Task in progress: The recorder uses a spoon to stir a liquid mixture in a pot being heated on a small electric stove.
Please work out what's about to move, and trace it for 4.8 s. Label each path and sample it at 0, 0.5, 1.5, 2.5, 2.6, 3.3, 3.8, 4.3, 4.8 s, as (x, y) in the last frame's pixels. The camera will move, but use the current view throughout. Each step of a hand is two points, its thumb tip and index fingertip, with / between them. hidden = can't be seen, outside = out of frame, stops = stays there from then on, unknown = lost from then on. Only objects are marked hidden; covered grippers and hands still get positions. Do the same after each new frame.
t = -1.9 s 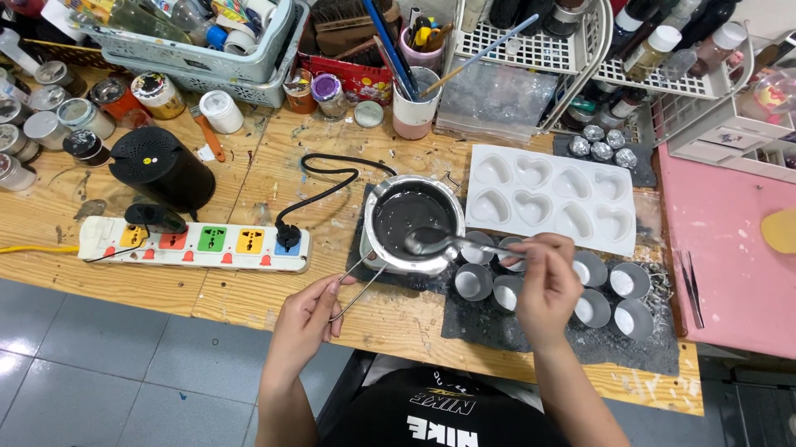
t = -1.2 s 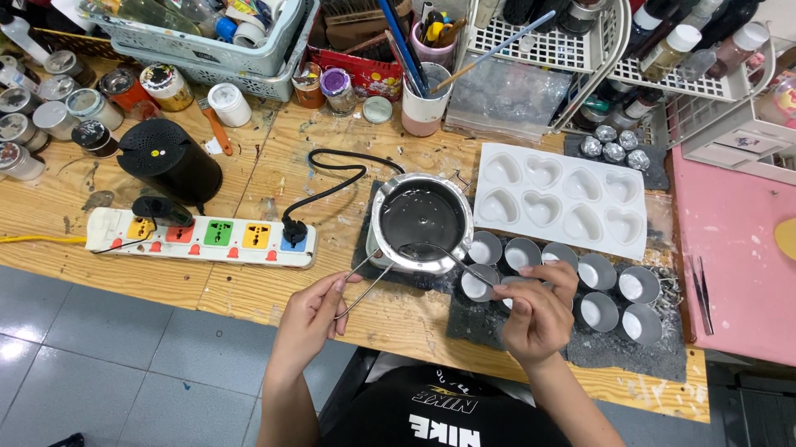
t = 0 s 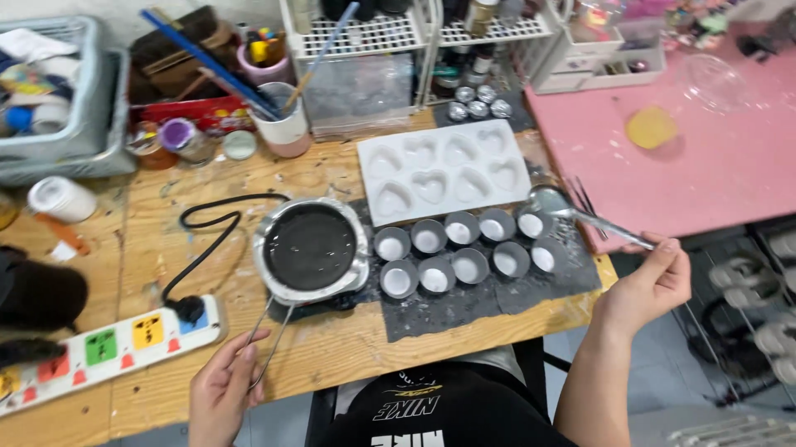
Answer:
metal spoon: (590, 220) (625, 220) (321, 237) (307, 246) (309, 250) (320, 244) (326, 253) (315, 229) (318, 240)
small steel pot with wire handle: (310, 251) (309, 250) (293, 252) stops
left hand: (251, 353)/(263, 334) (261, 356)/(269, 336) (345, 337)/(359, 349) stops
right hand: (674, 241)/(644, 240) (671, 245)/(656, 240) (346, 231)/(335, 228) (339, 243)/(324, 239) (343, 245)/(328, 242) (350, 241)/(341, 243) (380, 214)/(364, 225) (339, 229)/(331, 224) (372, 208)/(357, 215)

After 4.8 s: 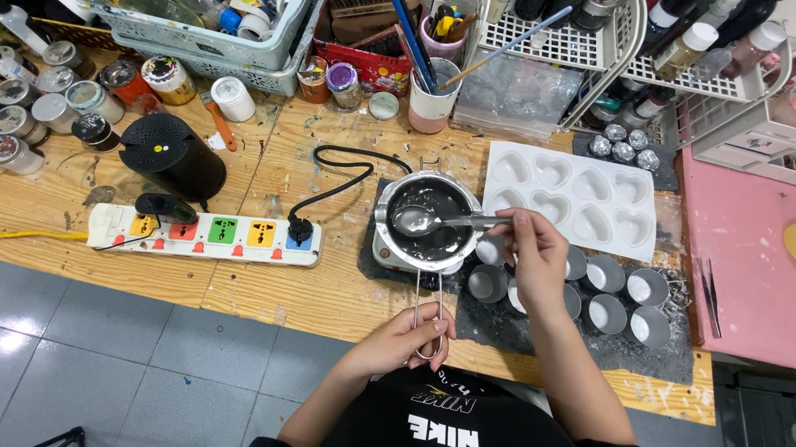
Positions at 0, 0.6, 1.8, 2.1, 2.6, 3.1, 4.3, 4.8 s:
metal spoon: (453, 222) (473, 233) (447, 243) (474, 239) (460, 250) (456, 245) (474, 252) (475, 254)
small steel pot with wire handle: (429, 221) (427, 222) (431, 224) (433, 225) (436, 228) (438, 230) stops
left hand: (443, 321)/(448, 336) (443, 320)/(447, 336) (406, 314)/(420, 328) (408, 320)/(419, 327) (400, 322)/(410, 323) (402, 350)/(405, 341) (449, 291)/(426, 302) (444, 308)/(428, 308)
right hand: (520, 213)/(499, 213) (508, 230)/(496, 231) (467, 266)/(460, 251) (501, 258)/(496, 252) (486, 269)/(481, 259) (477, 267)/(471, 253) (493, 277)/(492, 264) (495, 278)/(492, 264)

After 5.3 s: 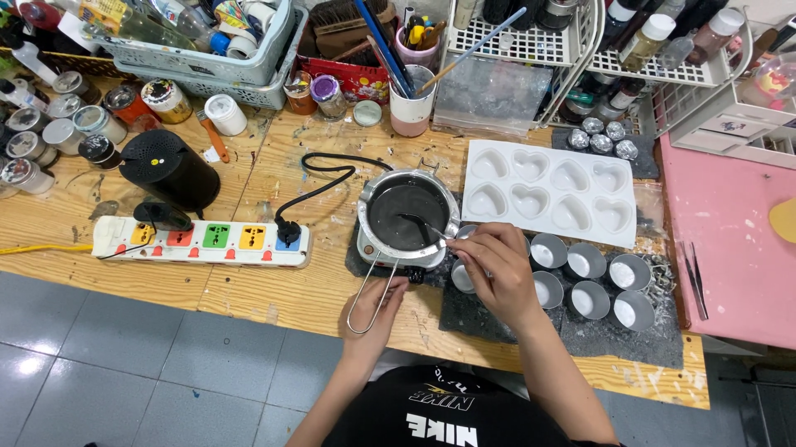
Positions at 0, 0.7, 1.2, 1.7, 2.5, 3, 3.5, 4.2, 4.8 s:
left hand: (404, 290)/(404, 281) (404, 281)/(413, 269) (393, 216)/(397, 207) (375, 221)/(372, 213) (423, 280)/(404, 295) (423, 282)/(400, 282) (423, 283)/(396, 287) (422, 285)/(403, 287) (423, 284)/(402, 290)

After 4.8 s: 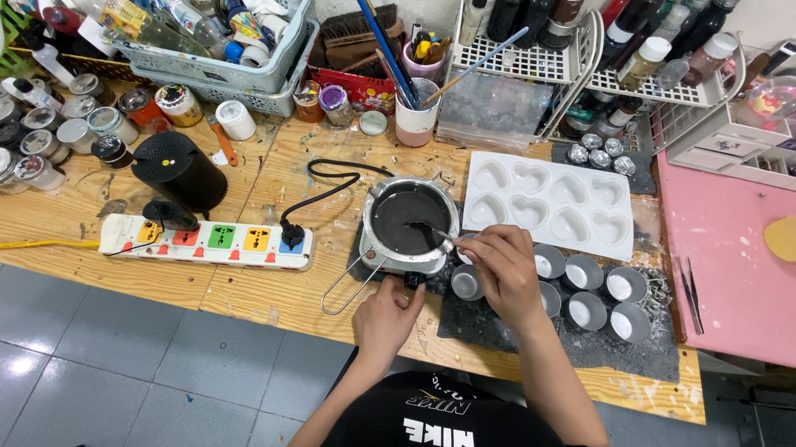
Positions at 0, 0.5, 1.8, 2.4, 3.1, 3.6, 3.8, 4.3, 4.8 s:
left hand: (423, 290)/(403, 295) (374, 296)/(380, 292) (391, 284)/(403, 301) (400, 293)/(407, 292) (402, 293)/(416, 277) (399, 296)/(413, 274) (401, 297)/(414, 272) (402, 297)/(414, 298) (406, 303)/(406, 304)
right hand: (461, 253)/(459, 239) (450, 238)/(450, 228) (457, 253)/(455, 245) (453, 247)/(453, 238) (450, 244)/(447, 233) (449, 245)/(446, 235) (448, 246)/(446, 235) (443, 246)/(441, 234) (457, 245)/(458, 236)

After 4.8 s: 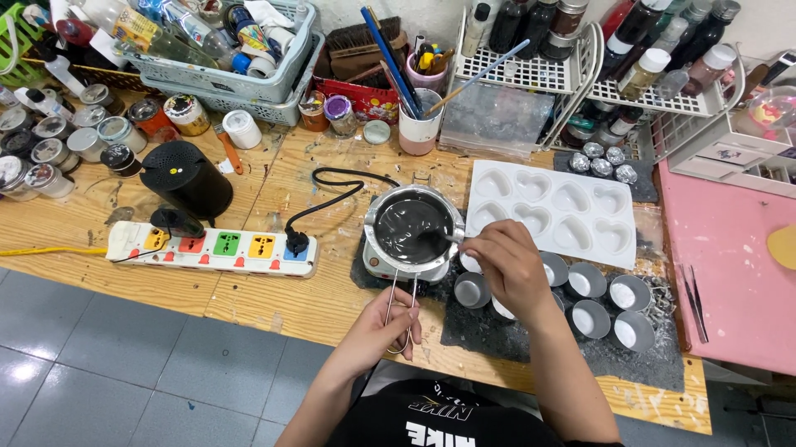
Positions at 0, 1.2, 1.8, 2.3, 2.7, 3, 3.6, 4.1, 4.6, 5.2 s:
metal spoon: (451, 241) (453, 231) (455, 227) (452, 236) (462, 221) (453, 226) (454, 234) (466, 228) (461, 247) (467, 221)
left hand: (413, 310)/(414, 310) (412, 310)/(406, 314) (413, 311)/(407, 313) (406, 313)/(392, 296) (390, 311)/(372, 285) (370, 297)/(358, 276) (359, 262)/(352, 262) stops
right hand: (466, 252)/(466, 242) (471, 242)/(468, 238) (476, 236)/(471, 231) (485, 226)/(472, 226) (508, 226)/(495, 221) (479, 237)/(472, 233) (512, 227)/(496, 226) (499, 242)/(492, 236) (490, 239)/(478, 238) (519, 228)/(506, 223)

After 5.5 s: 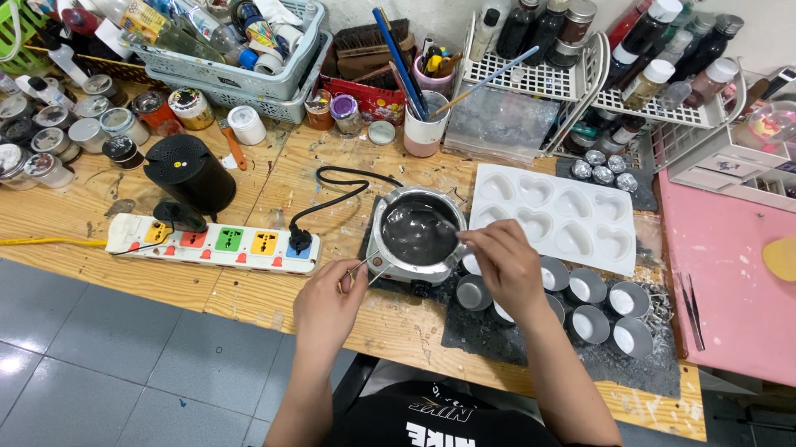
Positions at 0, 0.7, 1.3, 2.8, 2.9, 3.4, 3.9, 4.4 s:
metal spoon: (449, 228) (450, 232) (450, 231) (440, 247) (442, 252) (438, 244) (439, 240) (447, 239)
left hand: (365, 270)/(358, 268) (408, 319)/(410, 308) (425, 320)/(430, 313) (425, 319)/(428, 314) (424, 318)/(428, 314) (425, 319)/(428, 315) (426, 319)/(426, 317) (419, 304)/(423, 325)
right hand: (466, 242)/(460, 234) (471, 251)/(466, 242) (472, 253)/(469, 244) (463, 261)/(457, 254) (472, 262)/(465, 258) (460, 260)/(453, 251) (458, 261)/(452, 252) (468, 262)/(464, 253)

